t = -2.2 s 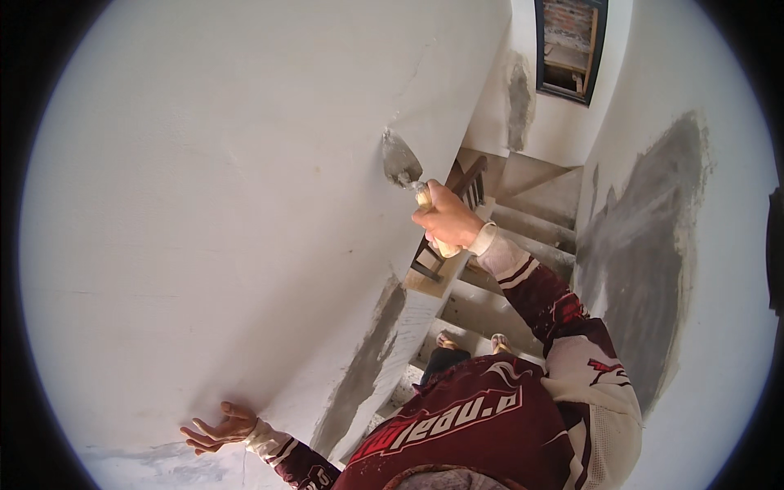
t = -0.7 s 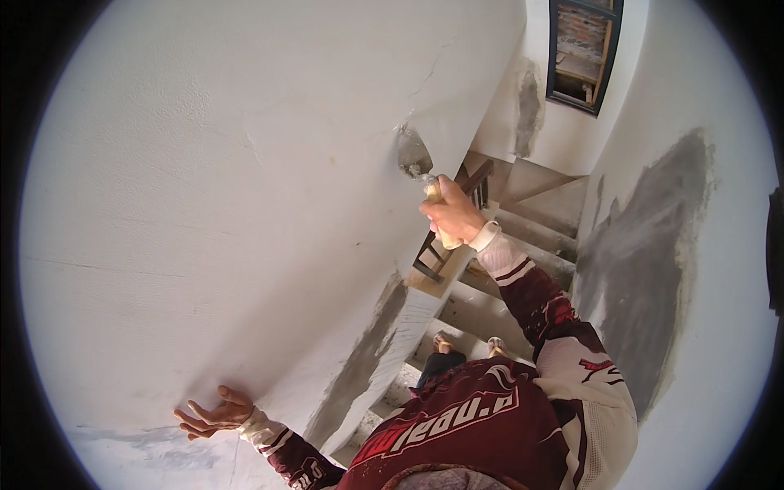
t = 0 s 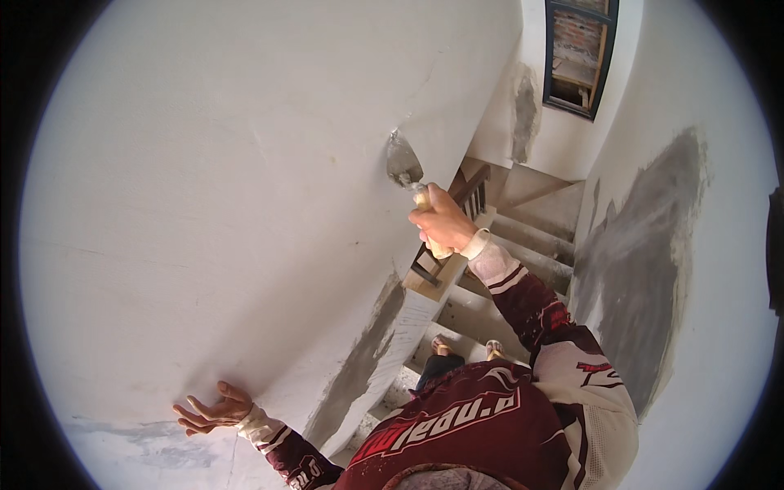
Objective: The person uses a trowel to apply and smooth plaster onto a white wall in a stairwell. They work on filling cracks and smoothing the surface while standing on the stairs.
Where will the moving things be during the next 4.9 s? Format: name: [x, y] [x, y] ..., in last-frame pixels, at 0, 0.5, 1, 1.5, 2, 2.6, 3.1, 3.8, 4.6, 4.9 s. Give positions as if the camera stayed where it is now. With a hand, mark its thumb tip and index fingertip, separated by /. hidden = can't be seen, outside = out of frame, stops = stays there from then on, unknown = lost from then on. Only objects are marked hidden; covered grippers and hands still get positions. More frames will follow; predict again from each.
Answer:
pointed metal trowel with pale yellow handle: [409, 174] [402, 178] [394, 180] [384, 183] [377, 188] [374, 194] [440, 158] [443, 142] [442, 134] [437, 134]
right hand: [413, 213]/[421, 206] [406, 218]/[413, 210] [401, 220]/[411, 212] [395, 224]/[403, 218] [388, 232]/[396, 224] [382, 242]/[389, 229] [440, 210]/[448, 194] [444, 186]/[452, 171] stops

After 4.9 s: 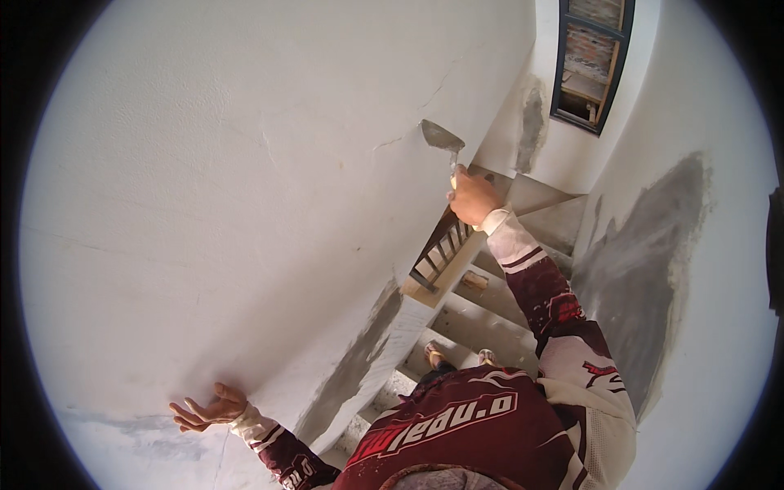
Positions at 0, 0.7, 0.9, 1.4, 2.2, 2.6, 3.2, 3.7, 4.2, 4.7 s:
pointed metal trowel with pale yellow handle: [450, 143] [444, 149] [441, 151] [442, 151] [438, 154] [435, 161] [432, 163] [424, 169] [417, 178] [424, 181]
right hand: [451, 193]/[462, 176] [453, 202]/[460, 184] [451, 206]/[459, 188] [448, 207]/[457, 190] [444, 216]/[452, 198] [438, 225]/[450, 202] [428, 223]/[444, 210] [422, 236]/[439, 225] [415, 250]/[426, 227] [422, 247]/[432, 229]

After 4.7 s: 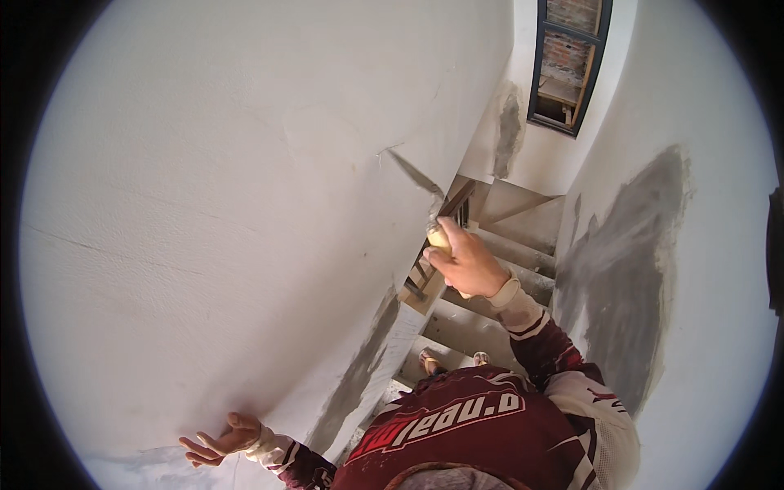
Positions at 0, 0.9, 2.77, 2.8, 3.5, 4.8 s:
pointed metal trowel with pale yellow handle: [428, 184] [428, 168] [431, 176] [430, 176] [429, 169] [416, 190]
right hand: [429, 248]/[436, 230] [433, 190]/[431, 200] [432, 195]/[435, 207] [432, 195]/[435, 208] [425, 191]/[429, 201] [417, 217]/[423, 223]

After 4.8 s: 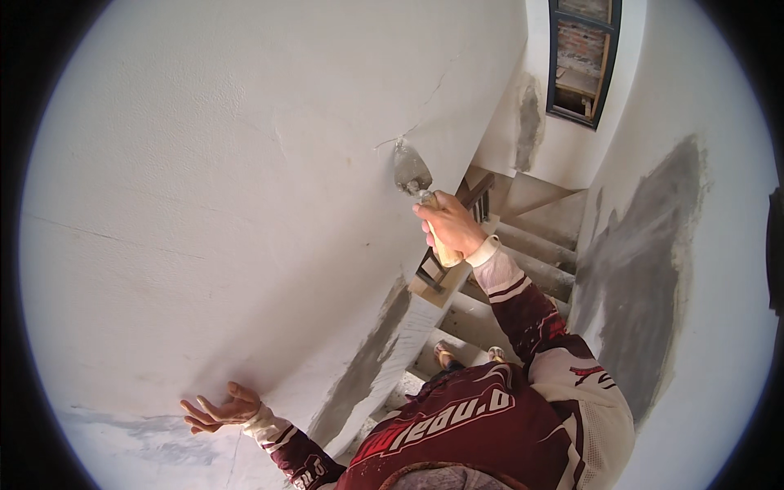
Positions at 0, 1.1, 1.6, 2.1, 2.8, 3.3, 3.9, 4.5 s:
pointed metal trowel with pale yellow handle: [415, 180] [437, 160] [404, 174] [377, 185] [457, 180] [398, 116] [426, 137] [426, 130]
left hand: [227, 383]/[194, 395] [228, 385]/[198, 397] [228, 385]/[197, 396] [228, 384]/[198, 396] [234, 379]/[204, 390] [372, 369]/[350, 365] [430, 416]/[426, 416] [436, 409]/[434, 410]
right hand: [416, 207]/[423, 213] [433, 186]/[438, 192] [399, 208]/[406, 214] [382, 235]/[390, 230] [448, 220]/[453, 219] [414, 176]/[424, 158] [442, 185]/[455, 171] [434, 183]/[443, 165]

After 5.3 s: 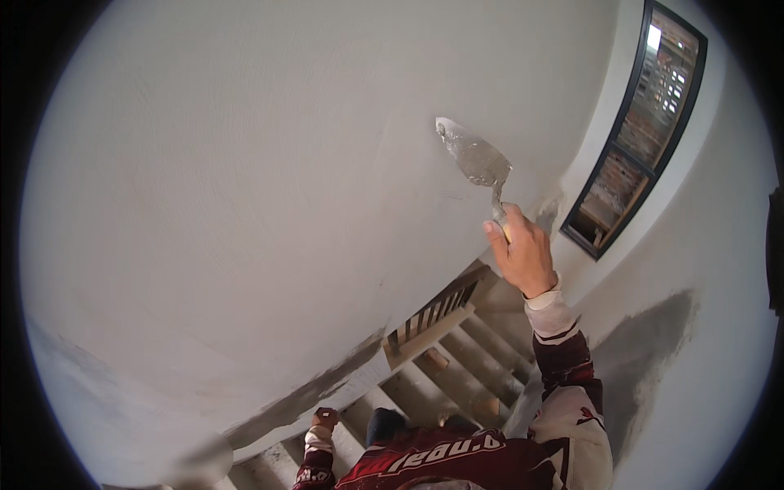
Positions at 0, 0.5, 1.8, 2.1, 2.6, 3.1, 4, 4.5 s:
pointed metal trowel with pale yellow handle: [489, 168] [473, 102] [471, 90] [469, 88] [472, 91] [475, 94] [482, 113] [487, 113]
left hand: [335, 412]/[332, 411] [325, 366]/[312, 358] [179, 285]/[131, 291] [178, 281]/[132, 289] [176, 286]/[129, 293] [178, 288]/[128, 294] [180, 293]/[129, 297] [181, 298]/[127, 300]
right hand: [490, 225]/[503, 209] [492, 161]/[505, 142] [497, 148]/[517, 133] [497, 145]/[515, 130] [502, 150]/[517, 134] [507, 149]/[519, 138] [516, 169]/[521, 157] [520, 167]/[523, 159]

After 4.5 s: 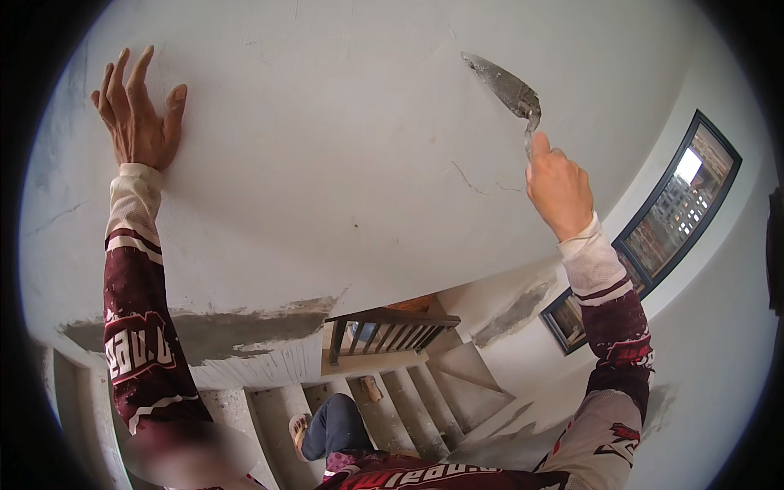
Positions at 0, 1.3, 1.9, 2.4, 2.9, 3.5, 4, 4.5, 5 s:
pointed metal trowel with pale yellow handle: [522, 100] [523, 129] [517, 119] [512, 136] [508, 146] [498, 167] [484, 185] [478, 197] [481, 202]
right hand: [536, 162]/[542, 153] [532, 186]/[542, 173] [518, 177]/[533, 168] [515, 192]/[524, 184] [505, 202]/[515, 193] [494, 223]/[504, 214] [474, 242]/[487, 231] [469, 252]/[481, 243] [476, 252]/[484, 247]

